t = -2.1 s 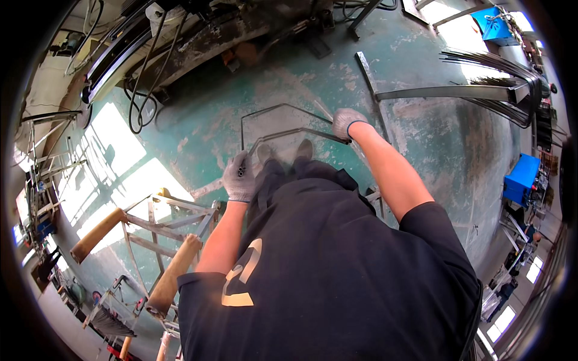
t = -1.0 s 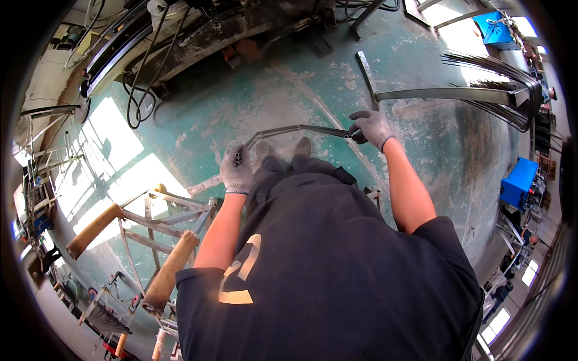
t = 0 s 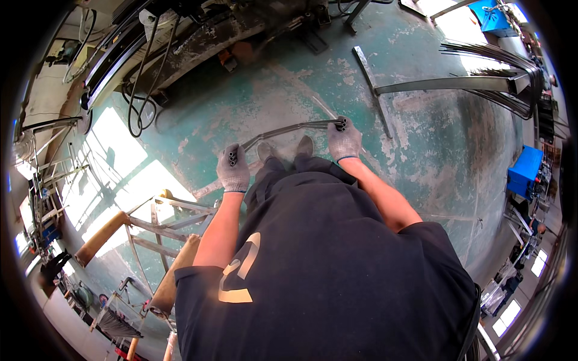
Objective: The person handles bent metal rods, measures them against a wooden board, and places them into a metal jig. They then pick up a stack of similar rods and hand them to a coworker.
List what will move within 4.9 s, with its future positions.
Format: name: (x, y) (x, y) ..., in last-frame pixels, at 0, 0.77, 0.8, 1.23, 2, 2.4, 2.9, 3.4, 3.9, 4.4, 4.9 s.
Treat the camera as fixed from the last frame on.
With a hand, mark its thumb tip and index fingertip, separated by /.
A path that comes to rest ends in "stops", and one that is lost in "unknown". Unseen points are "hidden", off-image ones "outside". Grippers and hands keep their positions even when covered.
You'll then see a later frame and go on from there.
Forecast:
bundle of bent metal rods: (281, 131) (281, 129) (281, 129) (281, 128) (285, 125) stops
right hand: (332, 123)/(340, 118) (333, 124)/(339, 118) (333, 124)/(339, 118) (330, 125)/(337, 118) (331, 119)/(331, 125) (332, 119)/(331, 123) (330, 121)/(331, 120) (331, 124)/(331, 125) (325, 133)/(327, 129) (328, 124)/(329, 123) (329, 123)/(329, 121)

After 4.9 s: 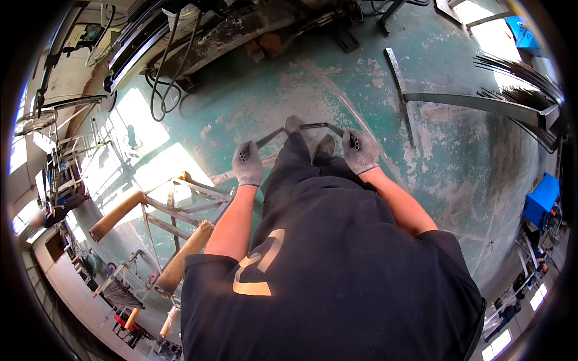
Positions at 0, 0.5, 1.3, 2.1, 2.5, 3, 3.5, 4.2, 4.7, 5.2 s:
bundle of bent metal rods: (304, 126) (312, 125) (304, 131) (358, 97) (485, 158) hidden hidden (555, 133) hidden hidden
left hand: (253, 144)/(252, 142) (251, 146)/(250, 143) (253, 132)/(252, 132) (306, 73)/(304, 72) (393, 54)/(390, 52) (403, 74)/(397, 74) (360, 81)/(357, 80) (354, 87)/(349, 85) (381, 70)/(378, 68) (390, 97)/(391, 99)
right hand: (347, 133)/(348, 131) (346, 135)/(348, 134) (349, 121)/(350, 121) (402, 115)/(405, 118) (505, 68)/(505, 70) (492, 45)/(488, 43) (454, 44)/(451, 41) (420, 57)/(418, 54) unknown

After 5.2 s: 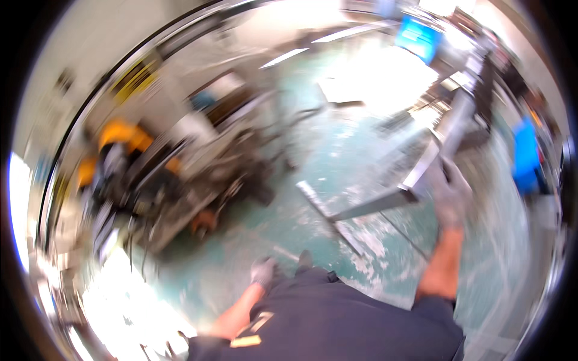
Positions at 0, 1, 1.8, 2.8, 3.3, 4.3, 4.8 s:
single U-shaped metal rod: (438, 167) outside outside outside outside outside outside
left hand: (275, 260)/(277, 260) (238, 342)/(245, 339) outside outside outside unknown
right hand: (438, 164)/(441, 158) outside outside outside outside outside unknown

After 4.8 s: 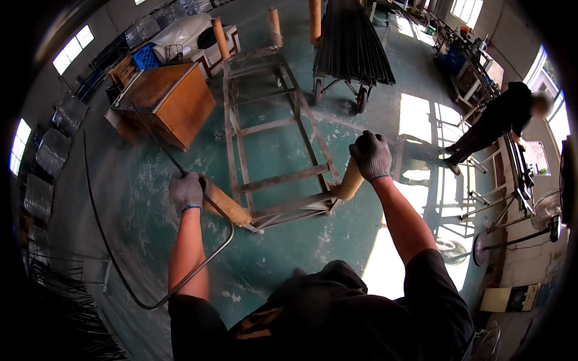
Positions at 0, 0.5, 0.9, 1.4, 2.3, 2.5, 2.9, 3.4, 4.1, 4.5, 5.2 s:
single U-shaped metal rod: (191, 275) (177, 199) (168, 145) (182, 115) (187, 100) (174, 105) (176, 79) (181, 99) (176, 105) (174, 109) (175, 111)
metal cart with cardboard-covered posts: (271, 128) (268, 100) (264, 84) (264, 67) (251, 30) stops
left hand: (191, 173)/(189, 175) (188, 116)/(186, 120) (180, 84)/(177, 88) (193, 65)/(194, 66) (193, 69)/(194, 71) (177, 82)/(176, 84) (160, 98)/(158, 100) (154, 111)/(154, 113) (172, 111)/(172, 112) (170, 114)/(171, 116) (168, 120)/(168, 122)
right hand: (355, 148)/(363, 140) (328, 104)/(337, 93) (292, 83)/(300, 72) (294, 52)/(296, 47) (198, 55)/(200, 51) (169, 53)/(165, 52) (171, 51)/(171, 51) (184, 79)/(184, 78) (181, 90)/(181, 90) (181, 93)/(180, 92) (183, 96)/(184, 94)

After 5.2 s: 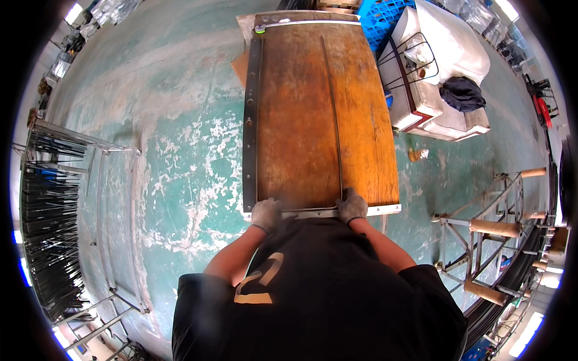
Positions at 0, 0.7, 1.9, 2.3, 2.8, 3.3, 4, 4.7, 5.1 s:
single U-shaped metal rod: (303, 209) (306, 186) (297, 213) (296, 214) (294, 216) (290, 218) (292, 213) (286, 189) (289, 211)
green tape measure: (260, 29) (260, 29) (260, 29) (260, 29) (260, 29) (260, 29) (260, 29) (265, 40) (287, 62)
left hand: (279, 211)/(277, 211) (310, 178)/(316, 168) (277, 213)/(277, 212) (277, 217)/(275, 216) (275, 216)/(274, 215) (252, 164)/(250, 161) (242, 153)/(242, 159) stops
right hand: (339, 200)/(346, 190) (310, 195)/(312, 194) (337, 202)/(341, 191) (328, 211)/(330, 205) (315, 222)/(317, 217) (314, 224)/(317, 220) (282, 89)/(283, 83) (263, 36)/(262, 30) (283, 50)/(284, 50)

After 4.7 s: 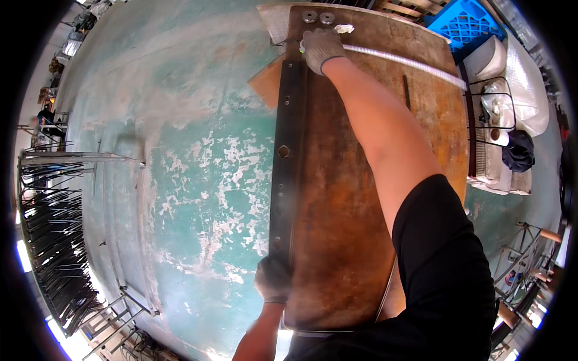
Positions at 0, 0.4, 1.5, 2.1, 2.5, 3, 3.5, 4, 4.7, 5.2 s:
green tape measure: (307, 45) (363, 118) (308, 350) (319, 348) (324, 343) outside outside (287, 355) (285, 345) (282, 343)
left hand: (277, 259)/(275, 259) (273, 253)/(270, 253) (311, 350)/(315, 342) (322, 346)/(318, 331) (330, 347)/(323, 333) (288, 347)/(289, 344) (294, 353)/(296, 351) (287, 348)/(291, 350) (281, 335)/(287, 336) (279, 332)/(283, 334)
right hand: (311, 50)/(310, 38) (367, 125)/(366, 120) (341, 342)/(344, 335) (320, 352)/(322, 341) (326, 341)/(324, 335) (476, 194)/(471, 191) (338, 291)/(334, 289) (371, 269)/(388, 251) (380, 289)/(389, 272) (380, 290)/(389, 272)

